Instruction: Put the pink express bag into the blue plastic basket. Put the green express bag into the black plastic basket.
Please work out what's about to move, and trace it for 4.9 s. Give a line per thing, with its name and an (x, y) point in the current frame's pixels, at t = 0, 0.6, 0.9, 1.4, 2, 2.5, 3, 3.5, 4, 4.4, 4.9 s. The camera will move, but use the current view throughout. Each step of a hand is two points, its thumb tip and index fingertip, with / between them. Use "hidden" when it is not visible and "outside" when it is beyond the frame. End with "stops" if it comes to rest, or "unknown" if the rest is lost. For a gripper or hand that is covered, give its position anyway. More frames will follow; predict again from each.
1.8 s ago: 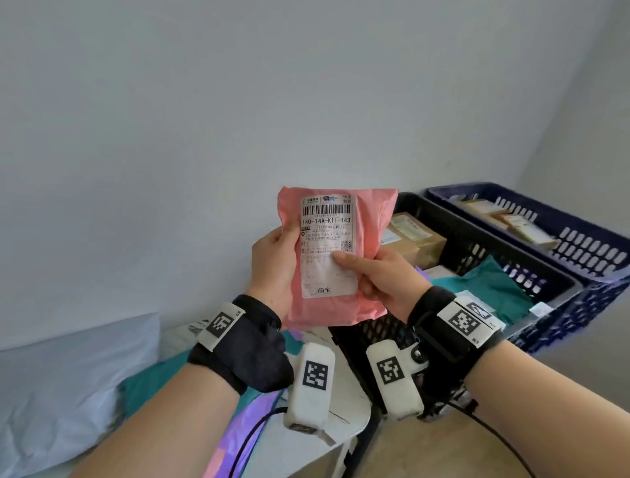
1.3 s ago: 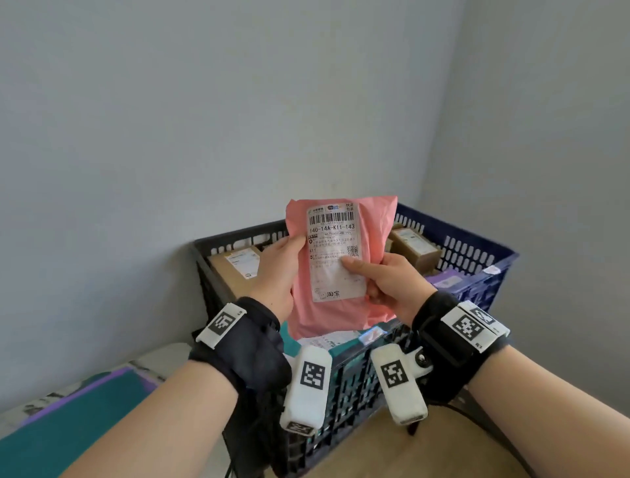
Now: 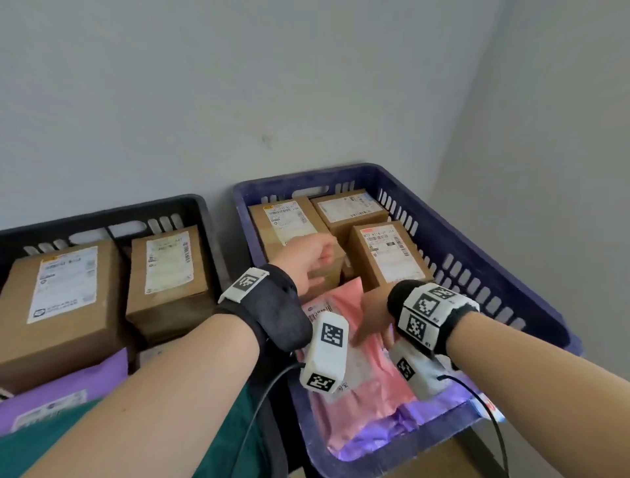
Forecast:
pink express bag: (354, 365) (366, 386) (368, 381) (368, 381) (368, 381) (368, 381) (368, 381) hidden hidden hidden hidden
left hand: (337, 240)/(335, 240) (343, 281)/(344, 282) (341, 284)/(344, 287) (344, 278)/(346, 276) (347, 275)/(346, 273) (341, 210)/(344, 207) (188, 191)/(198, 183) outside outside unknown
right hand: (345, 339)/(372, 341) (362, 334)/(353, 323) (356, 286)/(353, 282) (377, 284)/(387, 241) (369, 274)/(378, 235) (367, 214)/(361, 205) (272, 221)/(265, 216) outside outside outside outside

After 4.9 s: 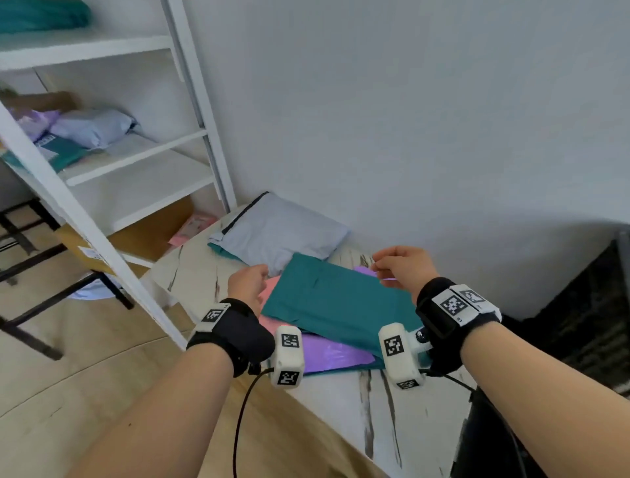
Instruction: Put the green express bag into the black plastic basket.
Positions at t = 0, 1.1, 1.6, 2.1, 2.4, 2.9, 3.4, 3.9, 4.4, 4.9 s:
green express bag: (340, 304) (345, 297) (348, 256) (371, 194) (364, 193) (359, 189) (365, 196) (473, 185) outside outside
left hand: (266, 272)/(269, 272) (308, 265)/(308, 265) (314, 229)/(313, 237) (311, 190)/(315, 198) (327, 176)/(331, 183) (335, 172)/(343, 169) (343, 165)/(350, 165) (446, 158)/(461, 160) outside outside
right hand: (382, 264)/(376, 261) (361, 304)/(365, 298) (360, 291)/(366, 255) (403, 203)/(402, 204) (402, 192)/(397, 192) (409, 192)/(400, 186) (409, 202)/(404, 197) (524, 242)/(518, 228) outside outside

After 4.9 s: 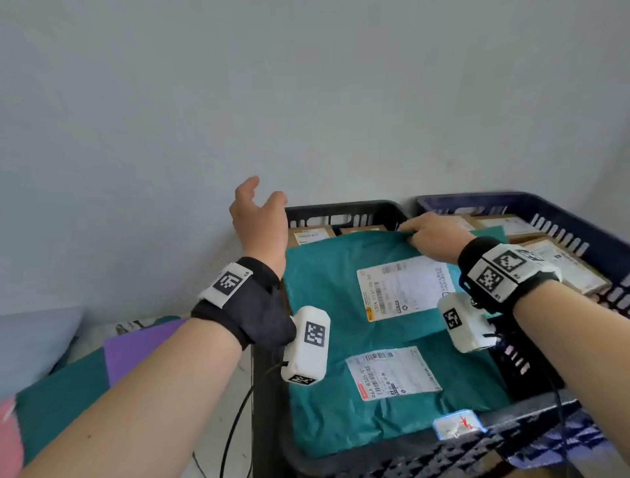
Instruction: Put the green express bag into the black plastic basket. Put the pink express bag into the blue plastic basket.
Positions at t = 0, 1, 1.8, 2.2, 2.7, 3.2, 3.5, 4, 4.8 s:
green express bag: (389, 286) (382, 336) (382, 332) (351, 330) stops
pink express bag: (8, 439) (8, 439) (8, 439) (8, 439) (8, 439) (8, 439) (8, 439) outside outside
left hand: (277, 196)/(260, 174) (368, 348)/(343, 333) (363, 335)/(335, 312) (306, 228)/(306, 228) (67, 272)/(70, 272) outside outside outside outside
right hand: (414, 237)/(391, 237) (396, 352)/(380, 311) (385, 327)/(393, 315) (328, 248)/(331, 252) (130, 282)/(126, 285) (11, 395)/outside (16, 435)/(21, 426) outside outside

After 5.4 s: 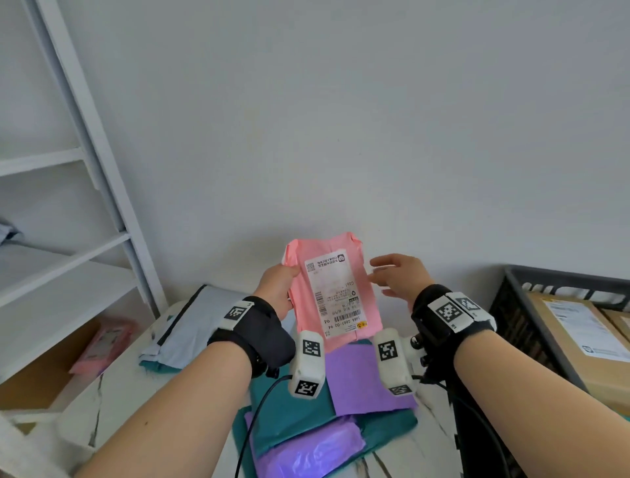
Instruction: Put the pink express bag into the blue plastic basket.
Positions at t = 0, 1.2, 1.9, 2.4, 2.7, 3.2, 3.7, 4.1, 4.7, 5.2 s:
pink express bag: (333, 291) (365, 299) (362, 275) (368, 279) (396, 277) outside hidden outside outside outside
left hand: (299, 269)/(301, 269) (346, 272)/(340, 280) (336, 261)/(339, 261) (332, 248)/(334, 263) (356, 243)/(358, 266) (610, 276)/(626, 312) outside outside outside outside
right hand: (372, 279)/(368, 265) (385, 251)/(393, 237) (396, 271)/(391, 271) (408, 272)/(400, 274) (439, 272)/(432, 278) outside outside outside outside outside

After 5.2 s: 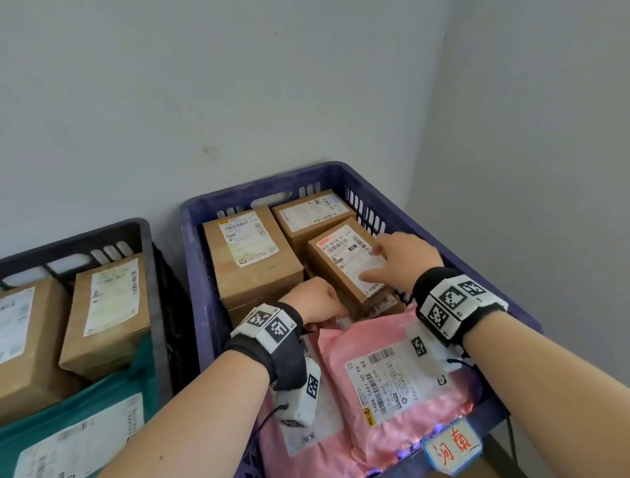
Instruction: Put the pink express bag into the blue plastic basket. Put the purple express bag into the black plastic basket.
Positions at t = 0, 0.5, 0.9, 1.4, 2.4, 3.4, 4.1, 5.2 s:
left hand: (345, 312)/(341, 316) (310, 301)/(314, 296) (305, 300)/(312, 305) (314, 300)/(320, 308) (142, 245)/(155, 248) unknown
right hand: (357, 274)/(373, 255) (329, 281)/(359, 236) (331, 257)/(357, 231) (362, 222)/(361, 234) (195, 232)/(184, 241) outside outside outside

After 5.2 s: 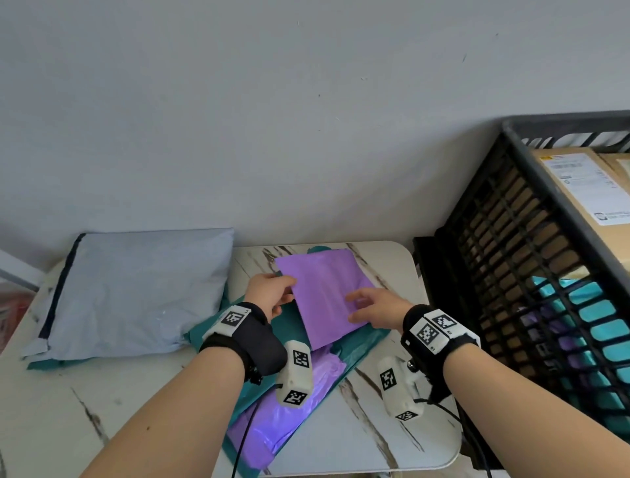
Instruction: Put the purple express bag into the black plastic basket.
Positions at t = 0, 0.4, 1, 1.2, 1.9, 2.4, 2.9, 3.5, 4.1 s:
purple express bag: (330, 294) (341, 262) (365, 205) (356, 189) (347, 175) (346, 174) (350, 168) (449, 170) outside
left hand: (294, 283)/(292, 281) (295, 236)/(301, 238) (304, 172)/(291, 177) (312, 173)/(313, 170) (303, 151)/(306, 150) (301, 150)/(303, 148) (305, 147)/(310, 146) (396, 120)/(410, 127) outside
right hand: (347, 321)/(345, 297) (354, 271)/(347, 271) (389, 182)/(381, 186) (390, 166)/(380, 168) (390, 158)/(377, 153) (390, 158)/(380, 153) (396, 152)/(386, 147) (458, 192)/(468, 174) outside

